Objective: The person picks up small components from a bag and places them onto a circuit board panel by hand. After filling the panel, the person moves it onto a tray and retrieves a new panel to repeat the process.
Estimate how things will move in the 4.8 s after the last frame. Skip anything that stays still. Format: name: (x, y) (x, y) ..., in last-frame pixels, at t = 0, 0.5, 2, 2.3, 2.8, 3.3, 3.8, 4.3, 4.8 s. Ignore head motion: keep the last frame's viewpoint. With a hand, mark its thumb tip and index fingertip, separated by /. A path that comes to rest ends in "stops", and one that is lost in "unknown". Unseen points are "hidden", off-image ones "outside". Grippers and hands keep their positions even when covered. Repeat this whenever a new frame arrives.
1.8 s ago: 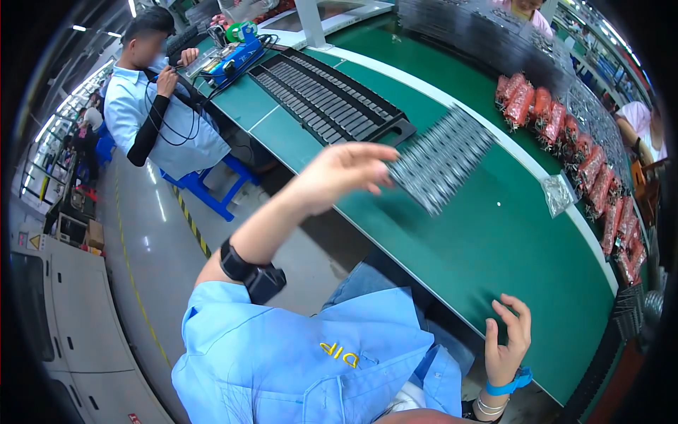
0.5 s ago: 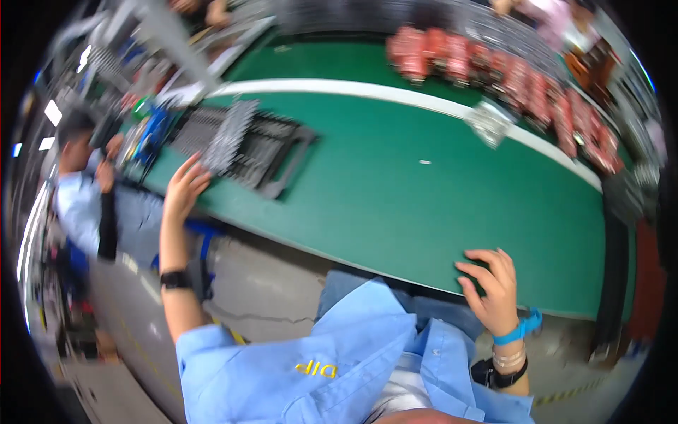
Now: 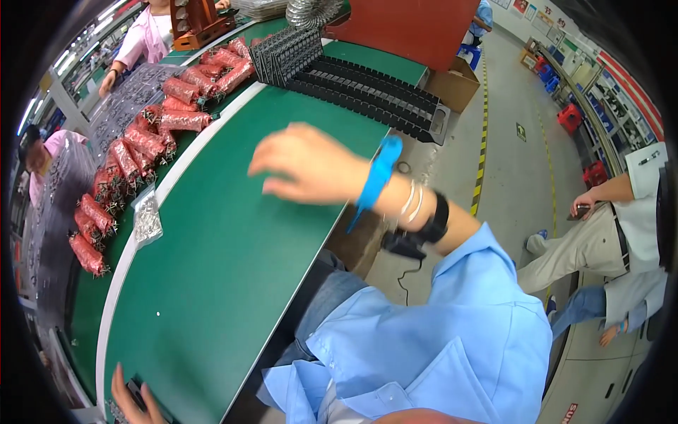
black circuit board panel: hidden hidden (226, 110) (216, 288) stops
clear bag of small components: (146, 218) (146, 218) (146, 218) (146, 218) (146, 214) (145, 210) (146, 207) (146, 211) (145, 204)
left hand: (138, 389)/(115, 374) (168, 308)/(153, 279) (148, 309)/(146, 294) (152, 307)/(140, 284) unknown
right hand: (273, 189)/(258, 172) (306, 66)/(295, 43) (225, 96)/(214, 85) (197, 249)/(197, 247) (172, 243)/(166, 232) (160, 240)/(154, 231) (163, 215)/(162, 211) (159, 210)/(155, 208) (156, 217)/(157, 213)

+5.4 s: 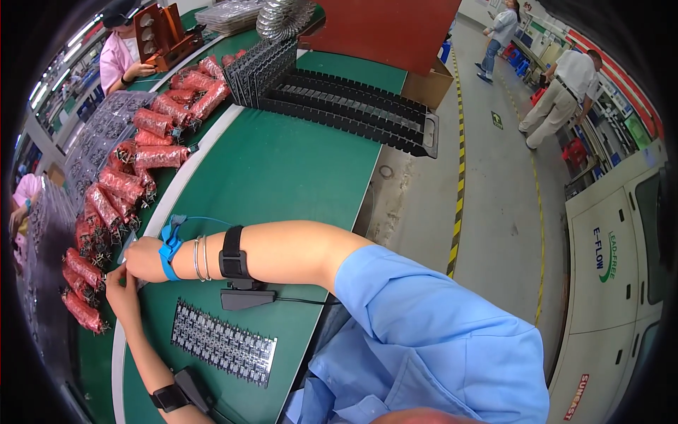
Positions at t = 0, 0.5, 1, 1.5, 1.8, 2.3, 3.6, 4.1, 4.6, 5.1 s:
clear bag of small components: (128, 258) (122, 254) (133, 261) (136, 258) (138, 255) (138, 253) (142, 275) stops
left hand: (126, 268)/(123, 264) (123, 273)/(119, 262) (138, 272)/(133, 266) (142, 268)/(137, 265) (141, 263)/(137, 260) (139, 262)/(134, 261) (125, 284)/(122, 285) (158, 346)/(160, 344) (180, 340)/(179, 336) (181, 339)/(181, 335)
right hand: (139, 272)/(140, 268) (138, 274)/(139, 270) (148, 264)/(144, 258) (143, 255)/(141, 250) (139, 251)/(141, 244) (137, 248)/(139, 241) (171, 286)/(172, 285) (171, 305)/(169, 300) (184, 298)/(183, 294) (185, 297)/(183, 293)

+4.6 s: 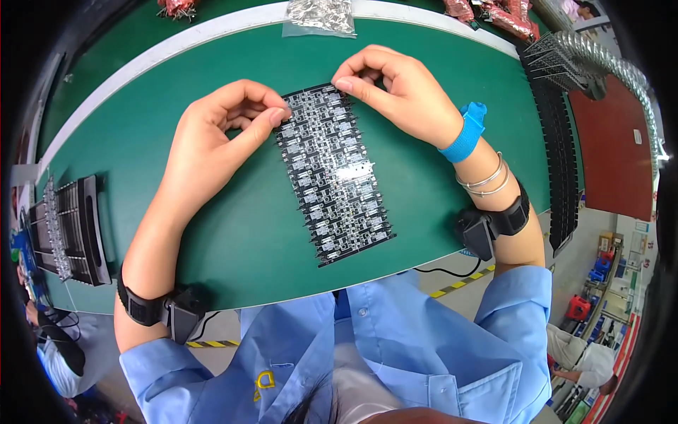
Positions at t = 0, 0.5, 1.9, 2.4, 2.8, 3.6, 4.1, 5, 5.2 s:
clear bag of small components: (320, 15) (320, 15) (320, 15) (320, 15) (320, 15) (320, 15) (320, 15) outside outside
left hand: (279, 112)/(280, 108) (287, 114)/(289, 110) (290, 118)/(289, 114) (299, 125)/(297, 120) (301, 124)/(297, 120) (297, 125)/(295, 120) (265, 125)/(263, 124) (253, 101)/(254, 99) (250, 97)/(249, 96)

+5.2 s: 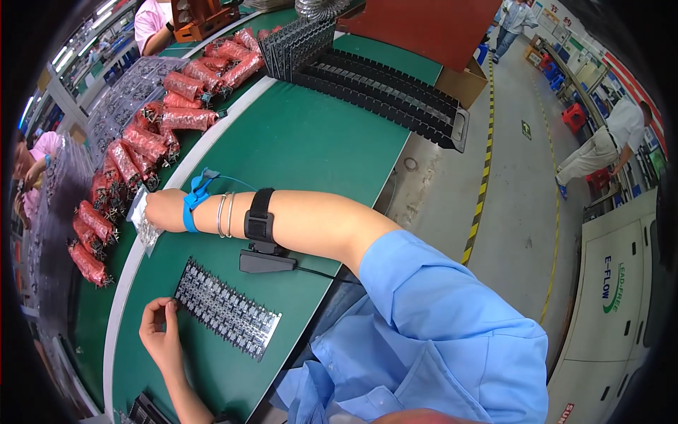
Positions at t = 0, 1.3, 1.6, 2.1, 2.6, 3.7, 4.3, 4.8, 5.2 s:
clear bag of small components: (144, 220) (149, 233) (148, 234) (149, 235) (150, 237) (151, 226) stops
left hand: (169, 302)/(168, 301) (180, 296)/(177, 296) (180, 297)/(177, 297) (179, 297)/(176, 296) (180, 298)/(178, 297) (185, 317)/(180, 298) (172, 284)/(161, 277) (159, 270)/(157, 269) (158, 286)/(153, 284)
right hand: (159, 224)/(159, 220) (154, 213)/(155, 212) (152, 215)/(153, 211) (150, 216)/(152, 211) (150, 217)/(151, 212) (139, 230)/(140, 225) (158, 270)/(160, 273) (157, 262)/(159, 261) (161, 240)/(161, 240)

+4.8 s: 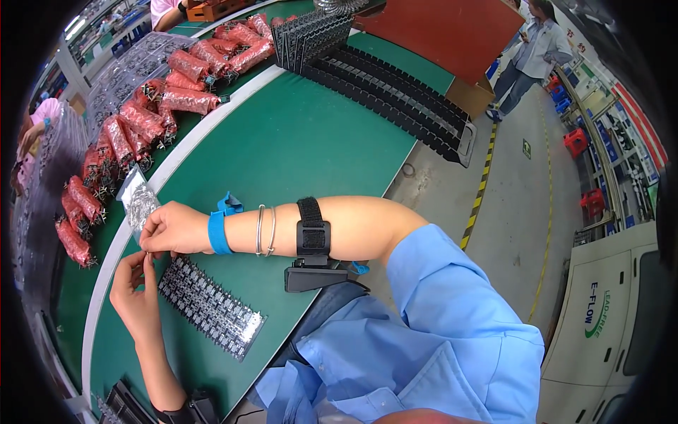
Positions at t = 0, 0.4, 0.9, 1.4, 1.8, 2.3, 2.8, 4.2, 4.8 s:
left hand: (145, 257)/(143, 256) (143, 274)/(138, 271) (157, 300)/(157, 301) (165, 297)/(164, 293) (168, 300)/(166, 297) stops
right hand: (143, 248)/(146, 247) (150, 225)/(149, 225) (143, 193)/(148, 188) (147, 180)/(153, 174) (147, 179)/(151, 173) (154, 188)/(159, 181) (186, 250)/(186, 242) (180, 256)/(181, 249) (179, 255)/(180, 250)

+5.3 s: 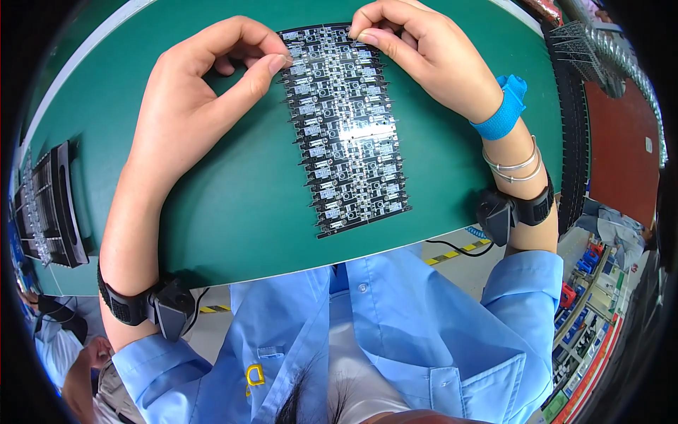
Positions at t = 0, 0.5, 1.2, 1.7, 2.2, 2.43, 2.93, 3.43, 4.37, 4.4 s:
left hand: (275, 65)/(274, 56) (275, 62)/(274, 53) (288, 55)/(288, 47) (282, 57)/(282, 49) (280, 56)/(284, 48) (286, 53)/(290, 45) (282, 56)/(284, 48) (240, 89)/(280, 57) outside outside
right hand: (364, 35)/(363, 31) (362, 41)/(361, 35) outside outside outside outside outside outside outside outside

